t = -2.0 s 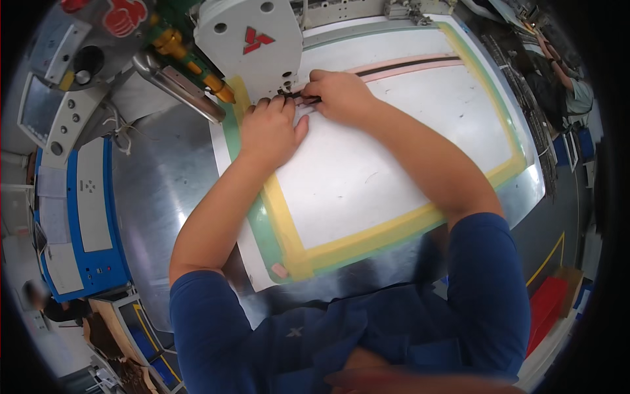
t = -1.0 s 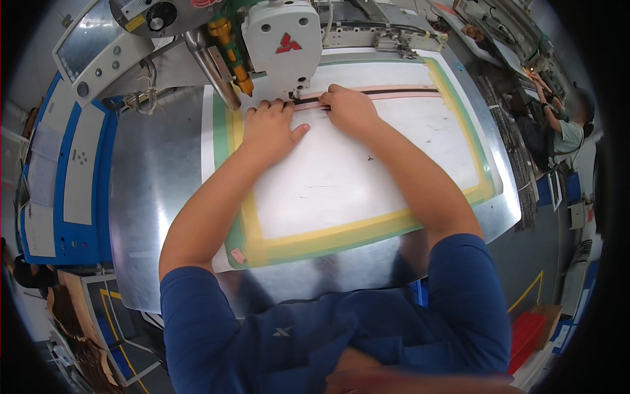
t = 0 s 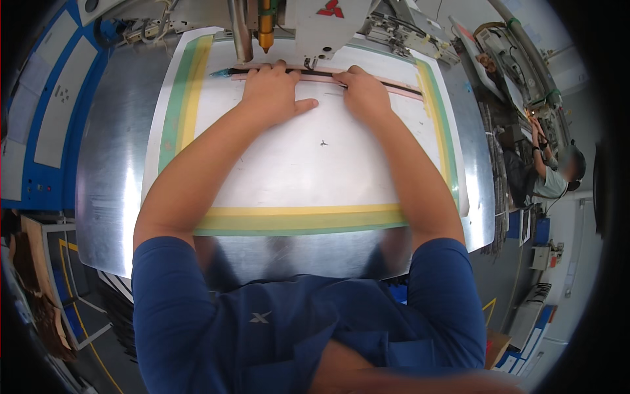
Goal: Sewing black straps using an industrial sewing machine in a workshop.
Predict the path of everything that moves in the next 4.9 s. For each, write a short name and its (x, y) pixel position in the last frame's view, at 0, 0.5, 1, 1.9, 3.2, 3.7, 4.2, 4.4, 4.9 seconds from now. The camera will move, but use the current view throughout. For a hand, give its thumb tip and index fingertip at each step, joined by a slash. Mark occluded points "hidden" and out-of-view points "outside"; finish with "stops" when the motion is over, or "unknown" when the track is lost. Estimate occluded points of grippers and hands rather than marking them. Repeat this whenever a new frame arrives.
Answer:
black strap with blue-wrapped clasp: (323, 74) (313, 72) (299, 71) (248, 71) (217, 73) (234, 72) (251, 70) stops
small black thread snips: (343, 86) (357, 87) (340, 84) (354, 85) (317, 91) (332, 91) (347, 82) stops
left hand: (311, 103)/(291, 76) (307, 104)/(287, 77) (311, 105)/(293, 76) (306, 94)/(292, 75) (289, 101)/(282, 73) (179, 88)/(168, 78) (194, 93)/(182, 78) (194, 92)/(182, 79) (189, 88)/(174, 76)
right hand: (354, 88)/(337, 79) (365, 89)/(350, 80) (349, 86)/(335, 80) (365, 88)/(350, 79) (319, 95)/(318, 76) (335, 95)/(332, 79) (353, 90)/(351, 76) (352, 83)/(350, 74) (346, 85)/(348, 79)

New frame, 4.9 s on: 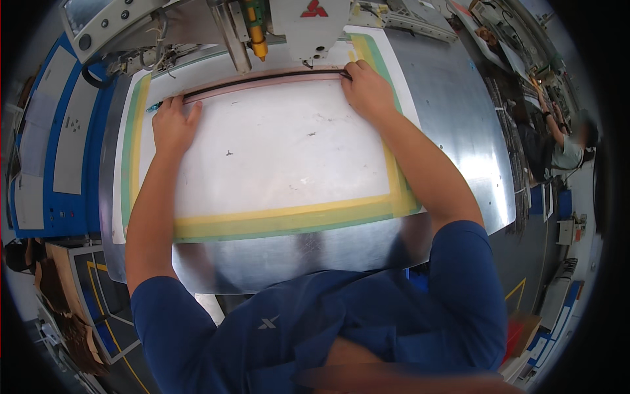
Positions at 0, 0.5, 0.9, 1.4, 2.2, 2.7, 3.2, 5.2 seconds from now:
black strap with blue-wrapped clasp: (258, 78) (295, 72) (324, 70) (368, 70) (370, 70) (374, 69) (375, 69) (360, 70)
small black thread snips: (346, 75) (391, 79) (369, 78) (373, 76) (374, 80) (333, 80) (331, 81) (365, 79)
left hand: (197, 103)/(181, 94) (235, 104)/(217, 89) (250, 109)/(240, 84) (306, 107)/(301, 78) (305, 92)/(299, 67) (308, 95)/(299, 70) stops
right hand: (347, 79)/(349, 73) (389, 81)/(388, 74) (376, 80)/(371, 76) (384, 80)/(379, 78) (382, 84)/(373, 75) (343, 81)/(334, 76) (344, 83)/(331, 73) (371, 80)/(360, 71)

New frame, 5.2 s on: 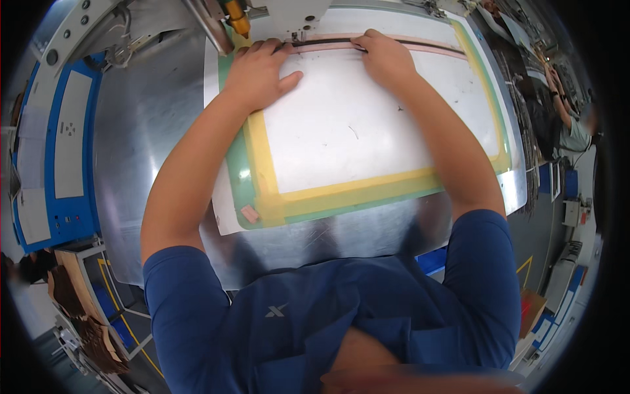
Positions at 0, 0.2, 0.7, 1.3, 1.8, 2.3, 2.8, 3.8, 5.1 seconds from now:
black strap with blue-wrapped clasp: (354, 40) (349, 41) (340, 41) (354, 40) (359, 40) (360, 40) (363, 43) (358, 42) (288, 43)
small black thread snips: (361, 50) (357, 50) (356, 49) (385, 48) (386, 51) (427, 54) (433, 56) (439, 60) (436, 60)
left hand: (295, 73)/(288, 47) (307, 71)/(298, 49) (302, 75)/(284, 53) (327, 71)/(309, 44) (357, 70)/(340, 46) (370, 68)/(354, 44) (388, 70)/(375, 46) (417, 71)/(404, 48) (209, 54)/(191, 68)
right hand: (368, 51)/(355, 42) (369, 52)/(354, 43) (369, 51)/(352, 42) (396, 51)/(382, 43) (399, 53)/(381, 43) (436, 57)/(423, 49) (442, 59)/(429, 50) (445, 64)/(432, 52) (442, 65)/(433, 56)

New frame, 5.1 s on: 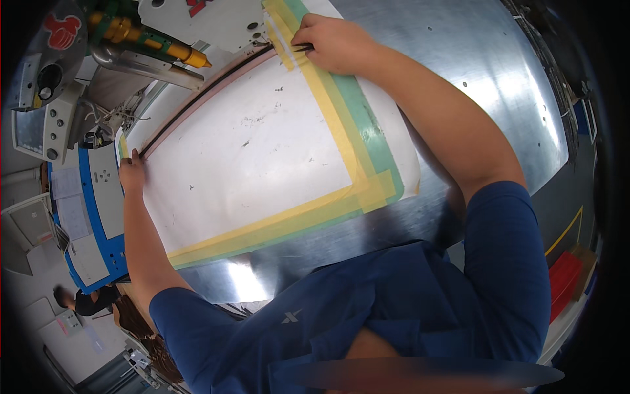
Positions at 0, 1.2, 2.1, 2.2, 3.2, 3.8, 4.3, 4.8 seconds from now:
black strap with blue-wrapped clasp: (197, 95) (213, 181) (530, 80) hidden hidden hidden hidden hidden
small black thread snips: (303, 47) (252, 77) hidden hidden (591, 225) (496, 209) (188, 168) (189, 202)
left hand: (135, 149)/(133, 160) (161, 273)/(170, 277) (170, 205)/(174, 207) (169, 204)/(172, 205) (165, 198)/(166, 200) (139, 229)/(140, 229) (192, 335)/(199, 339) (227, 325)/(228, 337)
right hand: (313, 49)/(300, 43) (266, 79)/(256, 70) unknown

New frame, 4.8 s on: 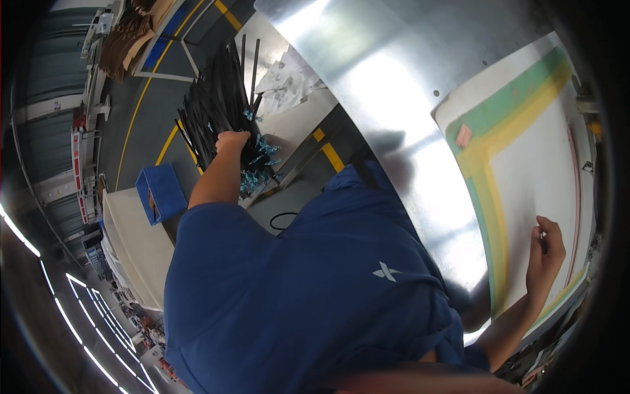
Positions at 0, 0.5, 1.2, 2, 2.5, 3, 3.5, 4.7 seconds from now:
bundle of black straps: (222, 113) (220, 113) (214, 121) (148, 52) outside hidden hidden (565, 321)
black strap with blue-wrapped clasp: hidden hidden hidden hidden (211, 79) (146, 26) hidden outside
small black thread snips: (543, 239) (530, 246) (529, 247) (529, 248) (529, 248) (536, 241) (583, 247) hidden
left hand: (247, 135)/(225, 139) (239, 134)/(230, 142) (215, 130)/(215, 130) (138, 70)/(130, 68) (107, 0)/(98, 4) unknown
right hand: (540, 231)/(540, 222) (524, 238)/(525, 230) (523, 240)/(524, 231) (522, 240)/(523, 232) (523, 239)/(523, 233) (529, 230)/(530, 224) unknown

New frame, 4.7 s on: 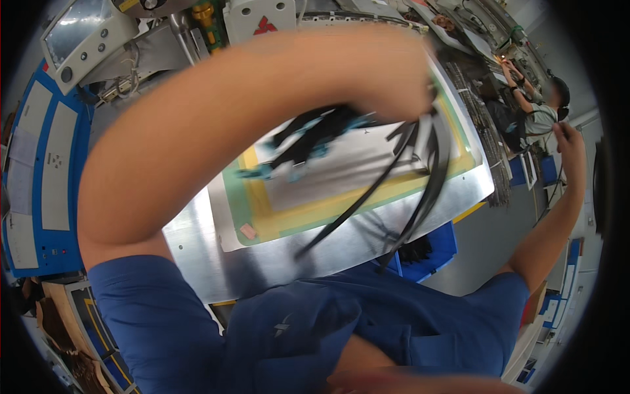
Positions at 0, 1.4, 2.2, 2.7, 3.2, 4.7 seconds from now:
bundle of black straps: (384, 123) (323, 116) (336, 151) (319, 155) stops
black strap with blue-wrapped clasp: (558, 179) (368, 65) (361, 133) (344, 94) (327, 77) (340, 74)
small black thread snips: hidden hidden hidden (369, 86) (364, 59) (293, 89)
left hand: (402, 96)/(382, 91) (292, 143)/(288, 137) (298, 170)/(302, 155) (296, 127)/(288, 103) (294, 120)/(290, 114) (262, 95)/(266, 89)
right hand: (555, 124)/(556, 128) (393, 71)/(399, 67) (400, 145)/(384, 116) (368, 94)/(371, 86) (352, 71)/(355, 61) (299, 84)/(284, 85)

